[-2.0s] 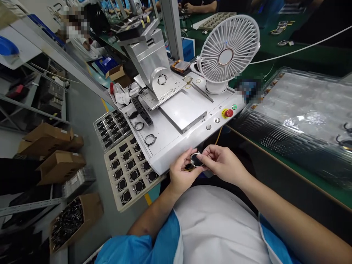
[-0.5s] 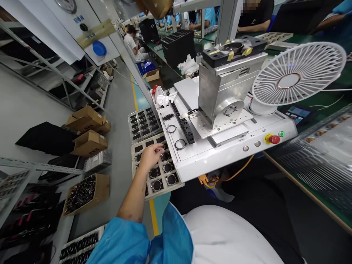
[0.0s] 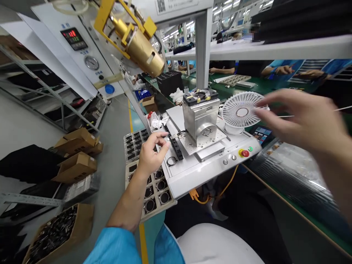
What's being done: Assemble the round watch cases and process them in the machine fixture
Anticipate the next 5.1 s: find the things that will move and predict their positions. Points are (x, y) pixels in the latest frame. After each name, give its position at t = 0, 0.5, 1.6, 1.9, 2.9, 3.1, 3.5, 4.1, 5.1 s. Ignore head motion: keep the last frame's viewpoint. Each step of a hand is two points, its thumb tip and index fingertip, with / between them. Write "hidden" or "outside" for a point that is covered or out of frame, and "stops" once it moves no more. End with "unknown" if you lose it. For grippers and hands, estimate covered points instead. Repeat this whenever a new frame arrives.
round silver watch case: (200, 95) (204, 78) (246, 163) (236, 185) (227, 202) (225, 203) (232, 211) (218, 197) (231, 212)
round silver watch case: (164, 139) (180, 99) (185, 87) (185, 87) (185, 87) (185, 87) (185, 87) (185, 87) hidden
round black watch screen with flex cable: hidden hidden outside outside outside outside (237, 186) (231, 182) (236, 179)
left hand: (167, 143)/(167, 136) (182, 104)/(181, 93) (210, 171)/(208, 159) (221, 196)/(220, 187) (230, 210)/(227, 197) (229, 211)/(226, 197) (237, 226)/(234, 192) (220, 203)/(220, 184) (236, 230)/(232, 193)
right hand: (236, 106)/(235, 100) (202, 87)/(201, 79) (240, 166)/(248, 147) (233, 190)/(235, 167) outside outside (237, 189)/(227, 182) (227, 153)/(230, 156) (231, 183)/(229, 186)

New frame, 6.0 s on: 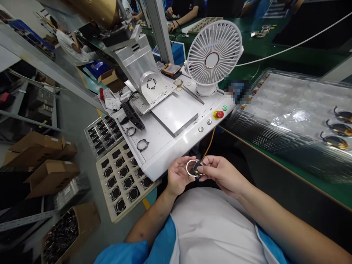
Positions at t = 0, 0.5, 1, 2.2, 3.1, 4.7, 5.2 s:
round silver watch case: (193, 168) (195, 172) (196, 172) (196, 172) (185, 163) hidden hidden
round black watch screen with flex cable: (198, 168) (196, 171) (196, 172) (196, 172) (185, 163) hidden hidden
left hand: (194, 179)/(188, 159) (198, 184)/(189, 163) (199, 185)/(190, 163) (199, 184)/(189, 165) (194, 171)/(179, 151) (172, 166)/(170, 162) (119, 171)/(121, 165)
right hand: (196, 168)/(204, 169) (194, 174)/(203, 167) (195, 174)/(203, 165) (192, 174)/(203, 173) (182, 157)/(195, 158) unknown

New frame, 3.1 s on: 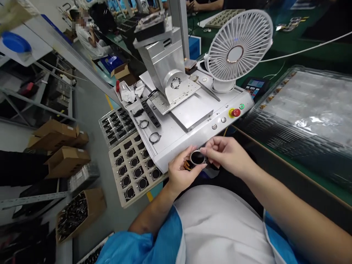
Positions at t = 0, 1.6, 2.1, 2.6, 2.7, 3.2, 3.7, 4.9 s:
round silver watch case: hidden (161, 22) (161, 22) (161, 22) (161, 22) outside (274, 79) (241, 132)
round silver watch case: (130, 153) (130, 153) (128, 156) (124, 140) (119, 138) outside outside outside
left hand: (205, 166)/(192, 145) (184, 159)/(182, 155) (129, 161)/(131, 155) (131, 144)/(128, 135) (127, 143)/(123, 132) (136, 30)/outside (162, 17)/(165, 29) (209, 161)/(208, 151)

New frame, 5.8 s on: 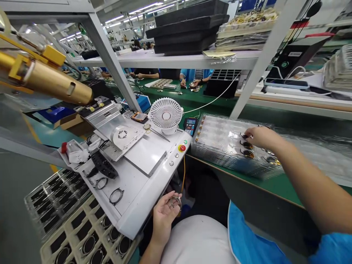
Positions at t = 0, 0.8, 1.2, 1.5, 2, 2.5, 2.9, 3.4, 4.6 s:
round silver watch case: (175, 202) (186, 213) (174, 218) (171, 211) (174, 218) (182, 214) (183, 214) (171, 206) (173, 206)
round black watch screen with flex cable: (246, 136) (181, 186) (173, 195) (170, 192) (162, 192) (173, 186) (177, 186) (169, 205) (171, 206)
left hand: (176, 206)/(173, 193) (192, 233)/(182, 189) (174, 230)/(173, 193) (171, 220)/(170, 191) (181, 227)/(164, 192) (190, 228)/(176, 193) (189, 227)/(181, 195) (176, 220)/(166, 198) (179, 218)/(166, 201)
right hand: (249, 139)/(245, 137) (183, 185)/(179, 175) (180, 191)/(176, 197) (166, 157)/(169, 158) (169, 177)/(171, 175) (173, 185)/(175, 187) (175, 189)/(180, 189) (169, 210)/(178, 200) (166, 211)/(179, 206)

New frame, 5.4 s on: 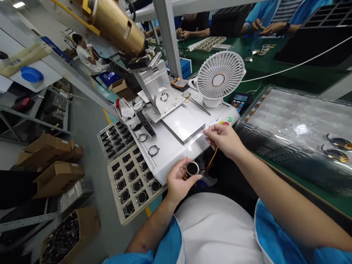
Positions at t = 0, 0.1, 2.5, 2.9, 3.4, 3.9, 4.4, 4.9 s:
round silver watch case: (145, 58) (145, 58) (145, 58) (163, 67) (228, 77) (227, 138) (220, 154) (217, 168)
round silver watch case: (118, 175) (118, 175) (126, 156) (131, 102) (165, 70) (145, 56) stops
left hand: (201, 177)/(188, 158) (202, 176)/(189, 156) (126, 161)/(126, 165) (131, 107)/(130, 109) (184, 79)/(173, 71) (181, 101)/(172, 71) (204, 172)/(203, 163) (216, 173)/(212, 160)
right hand: (198, 133)/(207, 138) (194, 160)/(204, 162) unknown

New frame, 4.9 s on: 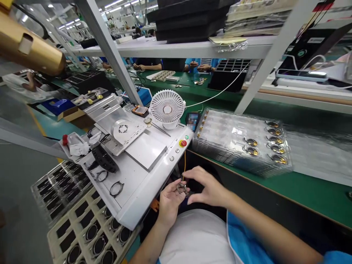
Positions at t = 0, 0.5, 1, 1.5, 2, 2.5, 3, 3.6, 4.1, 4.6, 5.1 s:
round silver watch case: (183, 189) (179, 196) (190, 202) (171, 212) (168, 205) (181, 204) (182, 206) (169, 196) stops
round black watch screen with flex cable: (251, 142) (251, 142) (208, 158) (166, 191) (161, 185) (165, 178) (172, 180) (167, 196) (165, 201) (167, 200) (167, 199)
left hand: (183, 195)/(179, 181) (182, 201)/(179, 188) (192, 216)/(186, 185) (168, 226)/(169, 186) (165, 215)/(165, 183) (187, 211)/(173, 182) (187, 218)/(180, 189) (170, 208)/(165, 188) (175, 213)/(166, 193) (174, 212)/(165, 193) (177, 205)/(165, 191)
right hand: (190, 198)/(186, 173) (252, 144)/(251, 141) (210, 161)/(210, 152) (176, 184)/(171, 187) (163, 146)/(166, 144) (167, 182)/(167, 176) (173, 185)/(176, 181) (170, 195)/(179, 192) (169, 202)/(176, 191) (165, 203)/(175, 190) (163, 200)/(177, 197)

